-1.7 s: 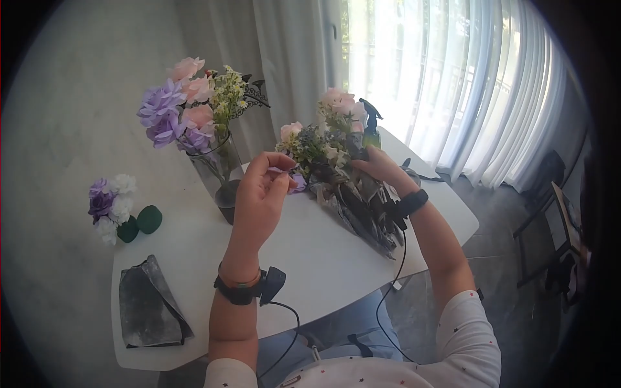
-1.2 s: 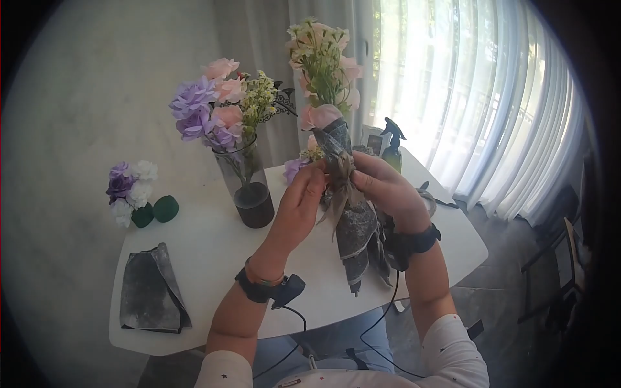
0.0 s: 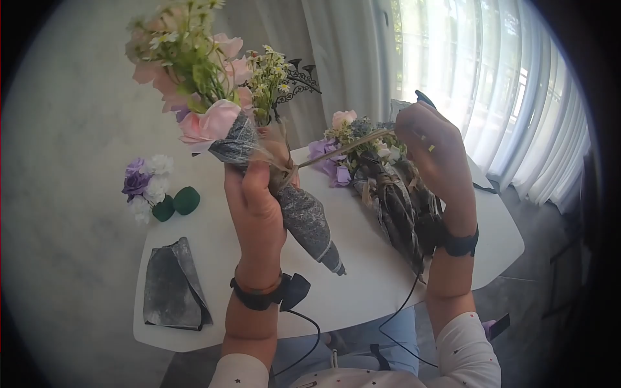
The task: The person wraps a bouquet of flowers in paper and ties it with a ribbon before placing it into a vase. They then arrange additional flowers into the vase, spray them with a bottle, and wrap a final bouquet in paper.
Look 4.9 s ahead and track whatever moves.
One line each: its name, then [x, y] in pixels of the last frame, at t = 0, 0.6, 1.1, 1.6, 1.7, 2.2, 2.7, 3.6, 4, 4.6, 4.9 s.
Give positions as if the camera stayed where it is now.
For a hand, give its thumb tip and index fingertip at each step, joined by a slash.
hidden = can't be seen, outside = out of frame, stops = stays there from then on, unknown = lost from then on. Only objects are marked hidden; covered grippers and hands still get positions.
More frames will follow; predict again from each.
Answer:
pink rose stem: [189, 87] [242, 77] [126, 126] [190, 87] [196, 87] [96, 155] [88, 203] [90, 183] [126, 101] [208, 53] [226, 46]
white daisy sprig: [184, 53] [263, 51] [125, 93] [195, 59] [164, 65] [59, 123] [76, 230] [71, 217] [100, 74] [131, 68] [172, 51]
gray marbled wrapping paper: [286, 199] [311, 203] [257, 183] [286, 200] [278, 205] [218, 187] [219, 154] [247, 178] [251, 200] [303, 214] [303, 215]
taupe ribbon: [320, 158] [323, 181] [250, 180] [289, 190] [277, 186] [246, 197] [229, 200] [173, 195] [330, 182] [320, 176] [316, 196]
left hand: [262, 158]/[266, 132] [303, 156]/[304, 144] [215, 143]/[219, 135] [262, 154]/[275, 145] [232, 151]/[261, 143] [161, 176]/[173, 153] [126, 195]/[153, 157] [129, 212]/[156, 170] [212, 166]/[216, 155] [253, 187]/[280, 165] [257, 178]/[285, 161]
right hand: [403, 131]/[405, 129] [335, 201]/[334, 188] [351, 293]/[361, 280] [323, 215]/[323, 198] [329, 204]/[324, 192] [339, 236]/[332, 238] [346, 208]/[342, 211] [368, 176]/[347, 167] [445, 208]/[400, 186] [335, 189]/[328, 121] [330, 213]/[316, 199]

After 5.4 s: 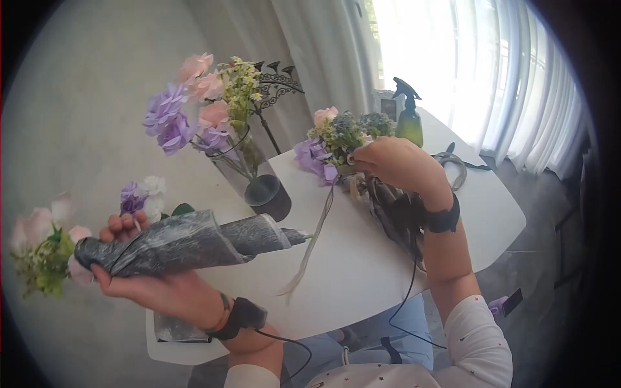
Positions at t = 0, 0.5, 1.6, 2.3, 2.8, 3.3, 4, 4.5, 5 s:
pink rose stem: [50, 233] [61, 256] [171, 79] [182, 41] [241, 2] [202, 54] [273, 44] [263, 52] [338, 25]
white daisy sprig: [44, 267] hidden [134, 79] outside outside [225, 30] [227, 48] [298, 28] [306, 26]
gray marbled wrapping paper: [184, 244] [176, 274] [75, 311] [156, 217] [199, 159] [138, 212] [111, 236] [116, 235] [255, 200]
taupe ribbon: [325, 209] [424, 128] hidden [448, 169] stops
left hand: [93, 263]/[107, 228] [87, 293]/[98, 247] [182, 195]/[236, 185] [227, 168]/[228, 150] [235, 183]/[229, 153] [191, 164]/[197, 149] [164, 187]/[172, 167] [164, 195]/[173, 185] [179, 193]/[181, 175]
right hand: [358, 167]/[365, 166] [468, 93]/[474, 101] [323, 191]/[309, 175] [265, 172]/[274, 155] [292, 112]/[286, 114] [251, 163]/[259, 144] [261, 156]/[255, 140] [276, 133]/[278, 124] [307, 110]/[313, 97]

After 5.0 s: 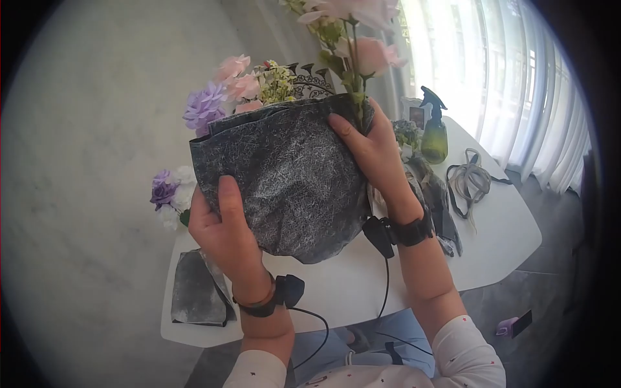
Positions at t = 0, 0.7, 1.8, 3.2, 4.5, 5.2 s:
pink rose stem: [364, 39] [427, 56] [335, 61] [380, 20] outside [224, 81]
white daisy sprig: [335, 39] [424, 78] [381, 76] [334, 12] [199, 70] [178, 79]
gray marbled wrapping paper: [286, 177] [203, 251] [199, 286] stops
left hand: [219, 179]/[221, 164] [139, 222]/[145, 220] [175, 283]/[162, 270] [341, 191]/[350, 187] [236, 151]/[241, 138] [226, 141]/[231, 127]
right hand: [335, 116]/[342, 104] [398, 89]/[408, 104] [366, 109]/[361, 101] [338, 119]/[327, 128] [294, 43]/[292, 57] [240, 132]/[243, 127]

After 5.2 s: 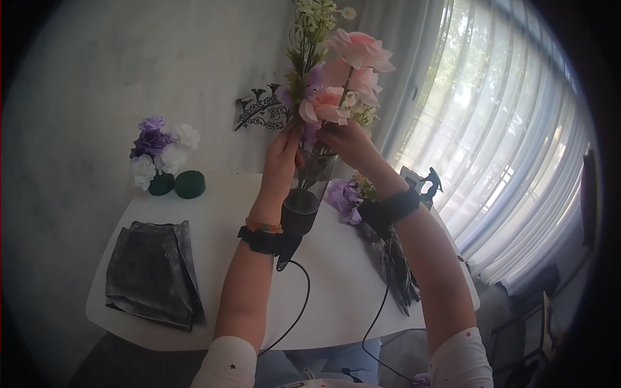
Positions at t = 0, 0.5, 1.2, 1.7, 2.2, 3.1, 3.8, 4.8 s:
pink rose stem: [347, 82] [331, 95] [314, 98] [290, 78] stops
white daisy sprig: [309, 44] [281, 42] [286, 23] [450, 83] [444, 58] [323, 85] [327, 109] [327, 109]
left hand: [300, 130]/[303, 120] [293, 130]/[300, 126] [297, 120]/[312, 124] [355, 168]/[351, 176] [313, 143]/[308, 128] [303, 150]/[303, 130] [316, 151]/[303, 135] [304, 146]/[294, 137]
right hand: [319, 131]/[317, 127] [318, 141]/[318, 131] [322, 154]/[321, 153] [417, 116]/[402, 110] [423, 71]/[416, 60] [322, 116]/[326, 112] [359, 142]/[364, 147] [333, 138]/[339, 121]

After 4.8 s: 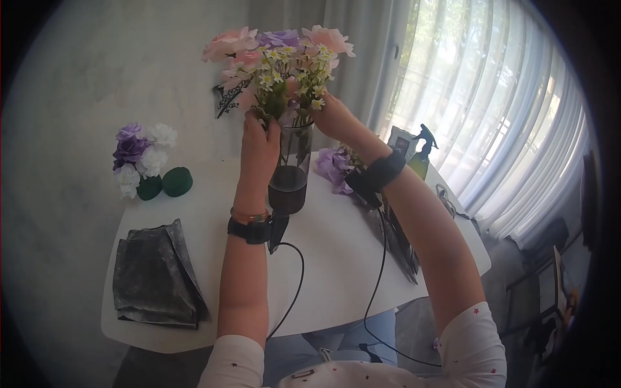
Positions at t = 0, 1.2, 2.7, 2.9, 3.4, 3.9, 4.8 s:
pink bouquet in dark paper: hidden [396, 208] [429, 120] [433, 126] [437, 126] [425, 118] [418, 134]
taupe ribbon: hidden [389, 197] [435, 177] [436, 181] [443, 184] [444, 170] [435, 182]
left hand: [276, 122]/[265, 114] [425, 196]/[401, 201] [434, 147]/[428, 132] [437, 150]/[430, 132] [439, 151]/[434, 134] [432, 145]/[422, 121] [433, 153]/[419, 131]
right hand: [307, 107]/[311, 89] [388, 220]/[399, 215] [444, 185]/[444, 179] [446, 184]/[445, 180] [445, 188]/[451, 176] [489, 163]/[488, 160] [434, 192]/[444, 178]

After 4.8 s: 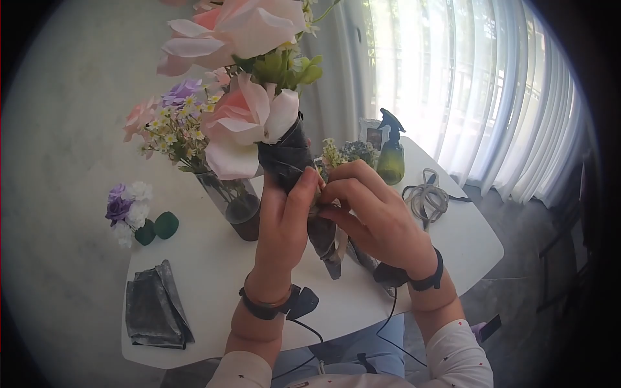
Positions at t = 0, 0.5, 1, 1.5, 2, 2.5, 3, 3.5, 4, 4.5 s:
pink bouquet in dark paper: [284, 150] [290, 154] [212, 167] [172, 211] [178, 178] [158, 212] [161, 199] [150, 219] [204, 171] [154, 207]
taupe ribbon: [323, 204] [322, 209] [296, 252] [253, 198] [256, 199] [230, 218] [271, 160] [218, 171] [319, 193] [244, 193]
left hand: [303, 170]/[299, 142] [314, 171]/[305, 144] [245, 161]/[217, 149] [172, 214]/[205, 174] [172, 180]/[201, 156] [133, 216]/[156, 185] [177, 190]/[166, 166] [132, 224]/[156, 189] [235, 161]/[192, 149] [137, 211]/[163, 186]
right hand: [330, 215]/[333, 197] [332, 221]/[329, 204] [358, 320]/[328, 321] [300, 260]/[294, 238] [353, 166]/[352, 194] [378, 235]/[362, 238] [391, 173]/[381, 178] [397, 194]/[398, 187] [485, 120]/[476, 109] [325, 208]/[331, 185]

